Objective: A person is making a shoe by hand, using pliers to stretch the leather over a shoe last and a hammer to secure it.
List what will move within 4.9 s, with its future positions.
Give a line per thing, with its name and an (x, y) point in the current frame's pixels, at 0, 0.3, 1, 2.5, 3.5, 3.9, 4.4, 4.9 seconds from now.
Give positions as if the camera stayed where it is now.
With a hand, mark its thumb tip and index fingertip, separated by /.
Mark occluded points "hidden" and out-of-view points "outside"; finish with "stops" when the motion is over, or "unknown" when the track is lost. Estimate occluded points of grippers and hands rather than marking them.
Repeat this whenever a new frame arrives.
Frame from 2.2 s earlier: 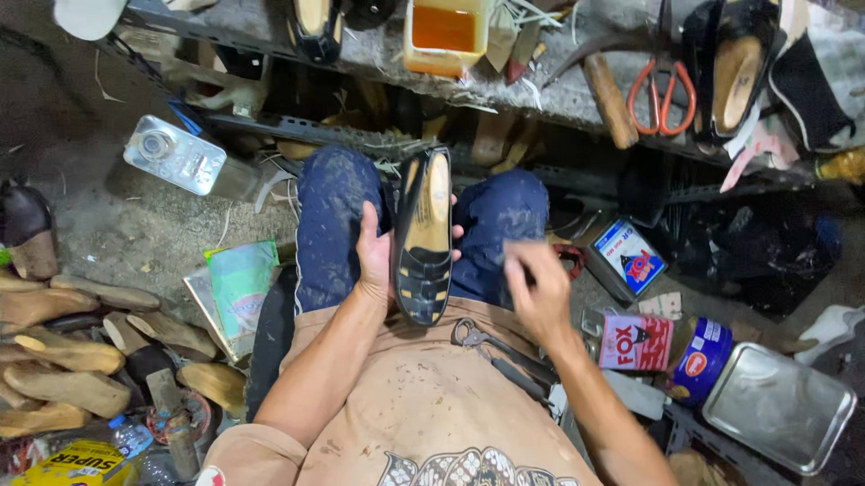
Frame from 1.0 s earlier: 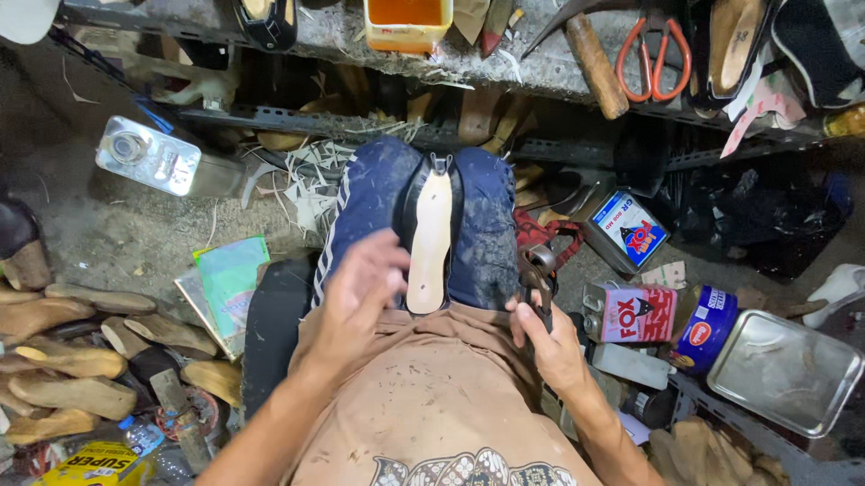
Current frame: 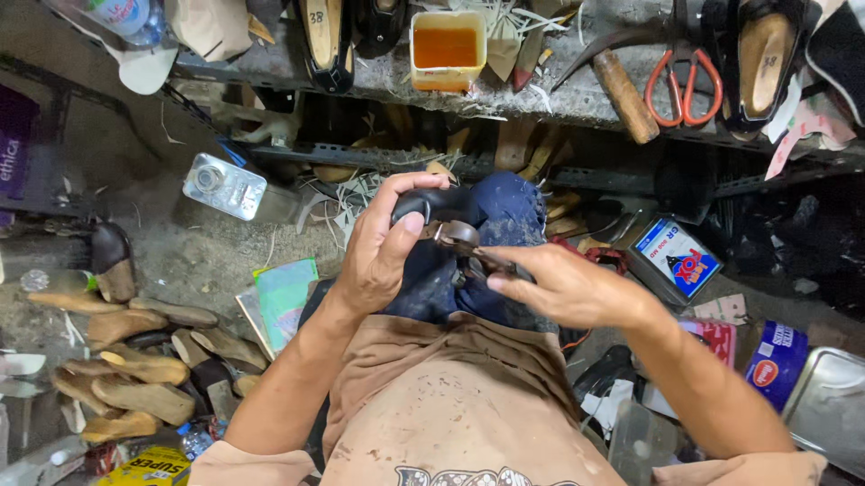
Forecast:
black leather shoe on wooden last: (432, 216) (441, 201) (471, 222) (466, 206) (463, 247) (457, 243) (455, 233) (455, 233)
black leather shoe on wooden last: (764, 57) (764, 57) (764, 57) (764, 57) (764, 57) (764, 57) (819, 44) (483, 372)
metal pincer pliers: (473, 247) (474, 232) (535, 263) (511, 268) (583, 323) (534, 378) (512, 346) (512, 346)
left hand: (418, 222)/(438, 185) (418, 213)/(438, 184) (471, 255)/(488, 204) (469, 239)/(489, 170) (458, 214)/(453, 209) (458, 217)/(462, 189) (441, 253)/(432, 206) (458, 295)/(515, 294)
right hand: (495, 280)/(476, 264) (499, 262)/(488, 265) (591, 298)/(551, 256) (515, 296)/(506, 291) (593, 310)/(546, 291) (540, 338)/(544, 329) (828, 69)/(817, 73) (554, 298)/(551, 236)

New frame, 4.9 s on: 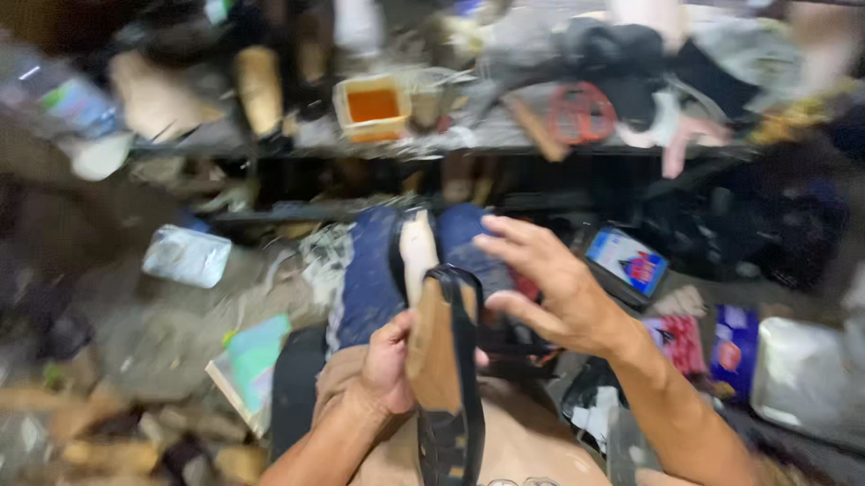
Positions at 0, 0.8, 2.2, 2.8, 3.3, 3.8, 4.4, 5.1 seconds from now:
black leather shoe on wooden last: (445, 378) (360, 339) (334, 346) (342, 366) (373, 450) (367, 454) (383, 353) (386, 346)
wooden-handled cobbler's hammer: (531, 121) (531, 121) (531, 121) (531, 121) (531, 121) (531, 121) (531, 121) (509, 222)
left hand: (417, 313)/(470, 306) (334, 317)/(382, 296) (275, 331)/(357, 287) (318, 343)/(379, 314) (400, 439)/(440, 403) (397, 438)/(451, 412) (345, 325)/(418, 300) (346, 333)/(432, 328)
right hand: (496, 299)/(484, 245) (456, 317)/(443, 299) (423, 348)/(411, 335) (430, 341)/(417, 310) (471, 435)/(443, 393) (459, 431)/(448, 387) (477, 237)/(470, 192) (504, 227)/(494, 240)

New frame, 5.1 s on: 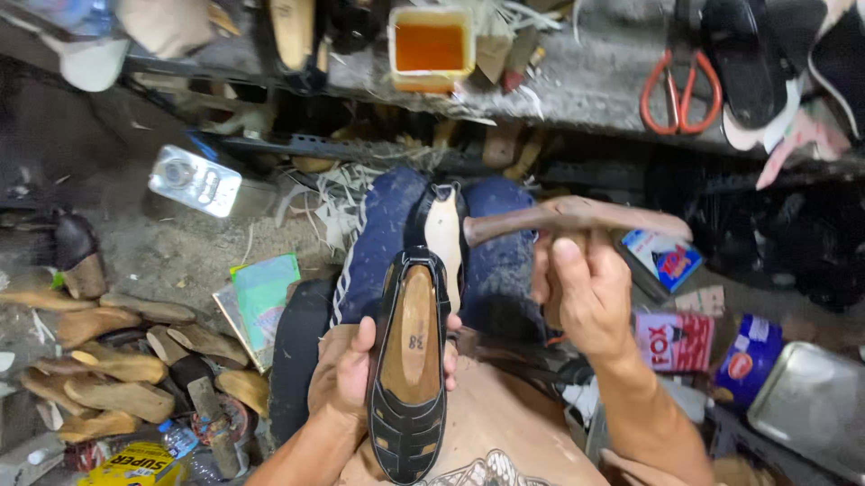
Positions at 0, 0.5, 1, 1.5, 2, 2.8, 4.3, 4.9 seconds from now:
black leather shoe on wooden last: (409, 362) (428, 366) (411, 350) (379, 320) (333, 327) (257, 289) (245, 288) (258, 297)
wooden-handled cobbler's hammer: (570, 236) (582, 233) (561, 288) (539, 296) (634, 63) (632, 82) stops
left hand: (364, 330)/(456, 332) (386, 334)/(469, 338) (361, 311)/(440, 319) (326, 294)/(417, 282) (309, 286)/(385, 256) (231, 323)/(250, 255) (223, 261)/(266, 215) (219, 271)/(274, 224)
right hand: (565, 244)/(546, 251) (561, 258)/(543, 256) (535, 305)/(522, 354) (536, 309)/(512, 321) (629, 88)/(634, 61) (563, 171)/(566, 136) (501, 261)/(502, 236) (496, 262)/(497, 234)

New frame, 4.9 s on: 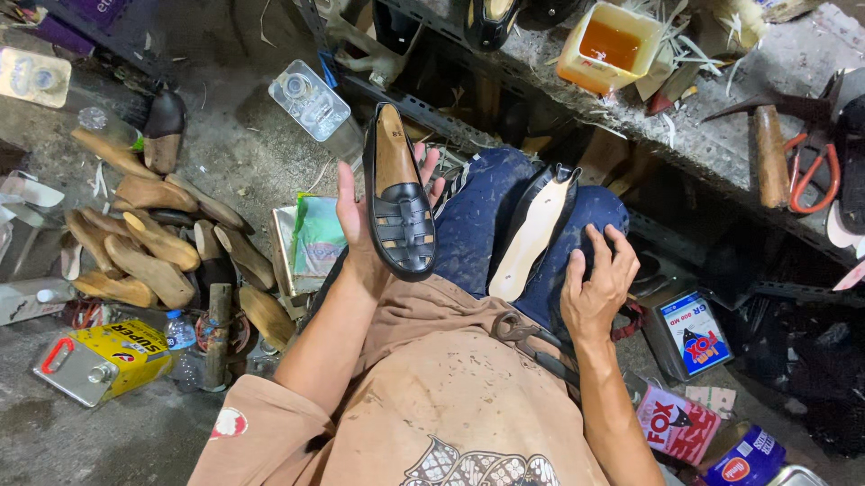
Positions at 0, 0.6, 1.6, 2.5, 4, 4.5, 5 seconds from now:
black leather shoe on wooden last: (532, 234) (532, 234) (532, 234) (571, 225) (547, 182) (572, 180) (550, 162)
black leather shoe on wooden last: (399, 192) (410, 196) outside outside stops
metal pincer pliers: (538, 344) (538, 344) (538, 344) (545, 343) (623, 253) (570, 183) (733, 95)
left hand: (343, 168)/(403, 148) (354, 171)/(417, 152) (505, 217)/(501, 167) (574, 241)/(585, 183) (558, 199)/(570, 143) (595, 201)/(606, 149) (570, 174)/(588, 116)
right hand: (580, 258)/(591, 234) (579, 257)/(589, 233) (838, 221)/(826, 224) (560, 362)/(557, 352) (560, 289)/(589, 264) (625, 169)/(605, 157) (607, 143)/(652, 121)

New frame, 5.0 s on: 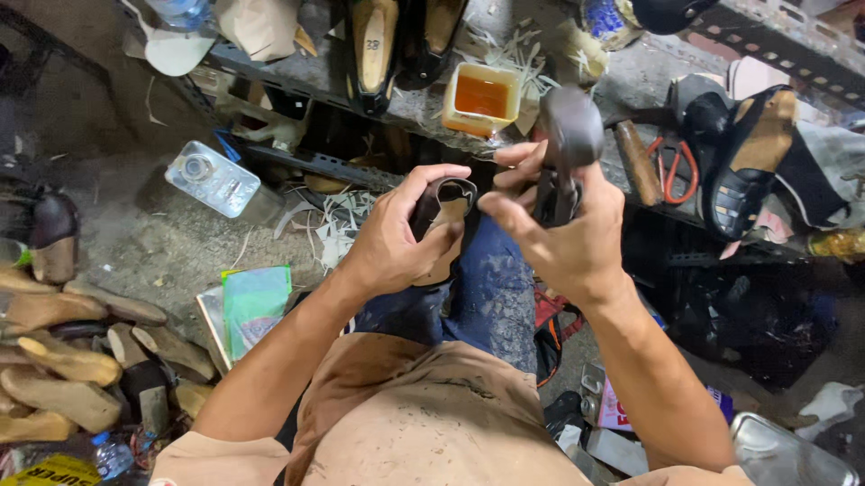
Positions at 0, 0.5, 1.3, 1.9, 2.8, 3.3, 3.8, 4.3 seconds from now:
black leather shoe on wooden last: (443, 223) (433, 237) (446, 206) (447, 218) (420, 248) (425, 271) (440, 291) (439, 289)
metal pincer pliers: (565, 162) (450, 198) (428, 265) (413, 263) (528, 323) (493, 362) (533, 371) (503, 366)
left hand: (463, 231)/(467, 176) (453, 229)/(464, 188) (466, 232)/(471, 164) (475, 239)/(477, 173) (441, 272)/(430, 208) (447, 298)/(447, 252) (462, 328)/(467, 286) (463, 330)/(466, 285)
right hand: (484, 203)/(516, 180) (472, 217)/(478, 178) (472, 212)/(464, 208) (458, 205)/(455, 199) (529, 319)/(495, 316) (480, 409)/(454, 381) (517, 411)/(488, 425) (492, 414)/(473, 420)

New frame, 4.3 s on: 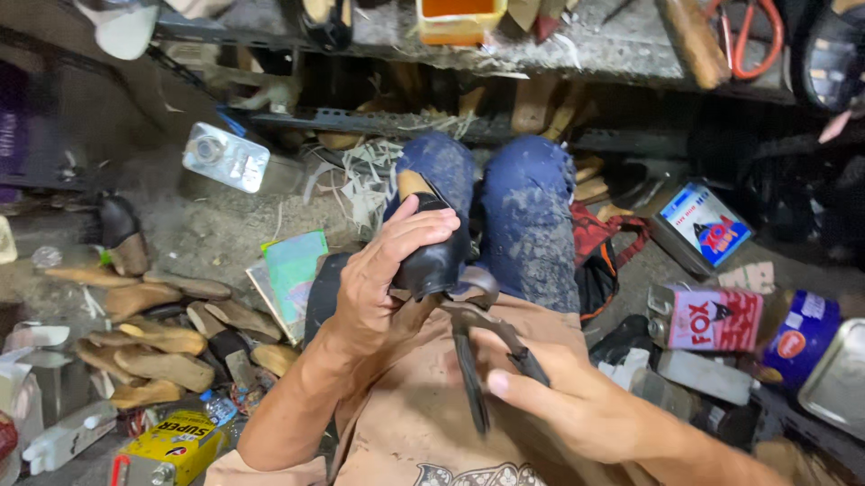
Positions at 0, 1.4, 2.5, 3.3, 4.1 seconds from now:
black leather shoe on wooden last: (428, 246) (405, 227) (395, 229) (387, 221) (398, 229)
metal pincer pliers: (480, 335) (467, 300) (450, 308) (426, 263) (477, 280)
left hand: (448, 292)/(445, 241) (417, 264)/(417, 215) (387, 271)/(401, 227) (347, 254)/(369, 210) (395, 263)/(412, 216)
right hand: (492, 379)/(480, 383) (475, 337)/(467, 301) (476, 342)/(465, 306) (458, 286)/(435, 279) (552, 290)/(505, 267)

